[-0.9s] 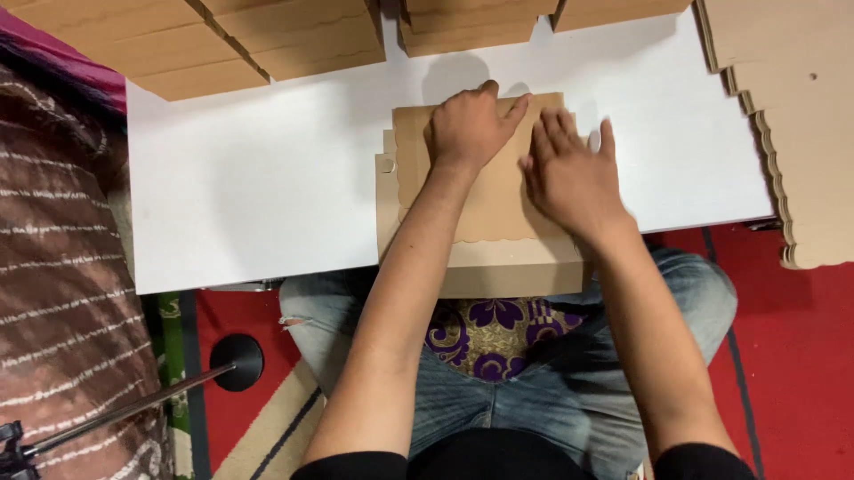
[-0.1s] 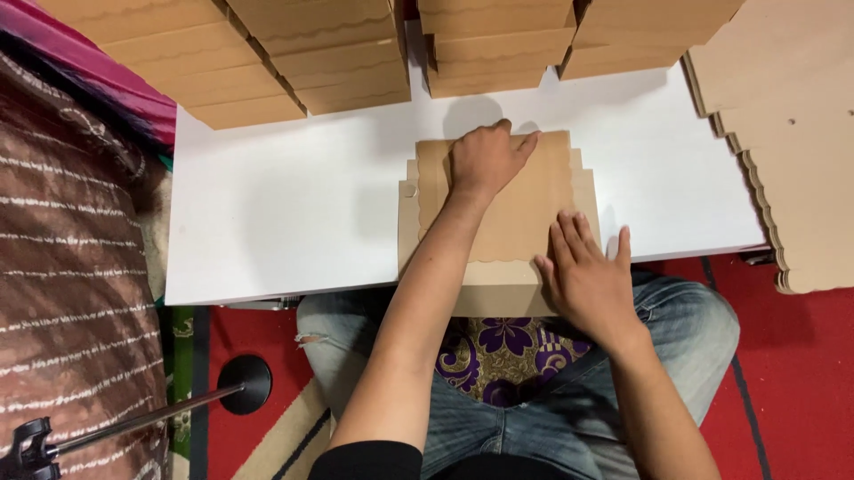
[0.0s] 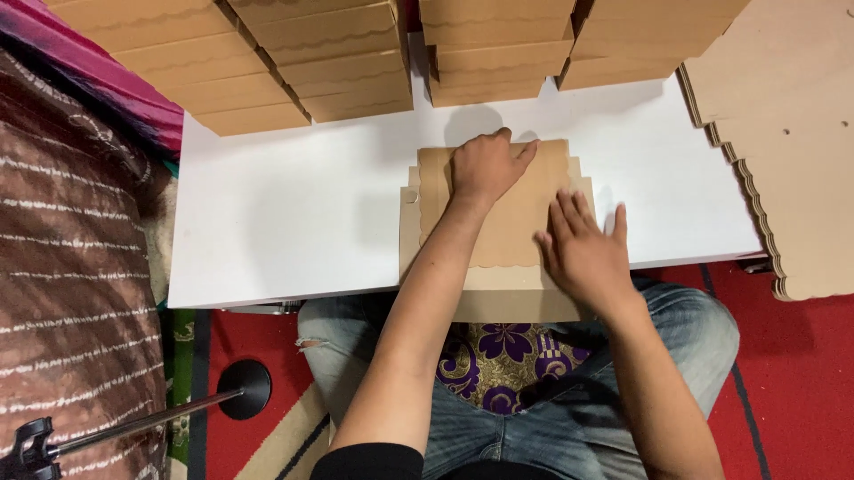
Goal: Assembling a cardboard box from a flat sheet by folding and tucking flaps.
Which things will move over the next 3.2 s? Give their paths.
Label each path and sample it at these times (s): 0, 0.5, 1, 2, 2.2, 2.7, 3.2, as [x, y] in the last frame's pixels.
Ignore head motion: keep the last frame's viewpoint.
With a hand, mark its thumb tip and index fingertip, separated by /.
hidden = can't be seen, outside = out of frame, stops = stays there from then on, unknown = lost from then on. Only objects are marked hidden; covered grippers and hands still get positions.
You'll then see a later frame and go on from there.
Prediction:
right hand: [536, 233]/[548, 204] [533, 174]/[545, 148] [535, 179]/[544, 164] [522, 185]/[539, 152] [525, 183]/[541, 149] [526, 180]/[545, 140] [531, 179]/[551, 142]

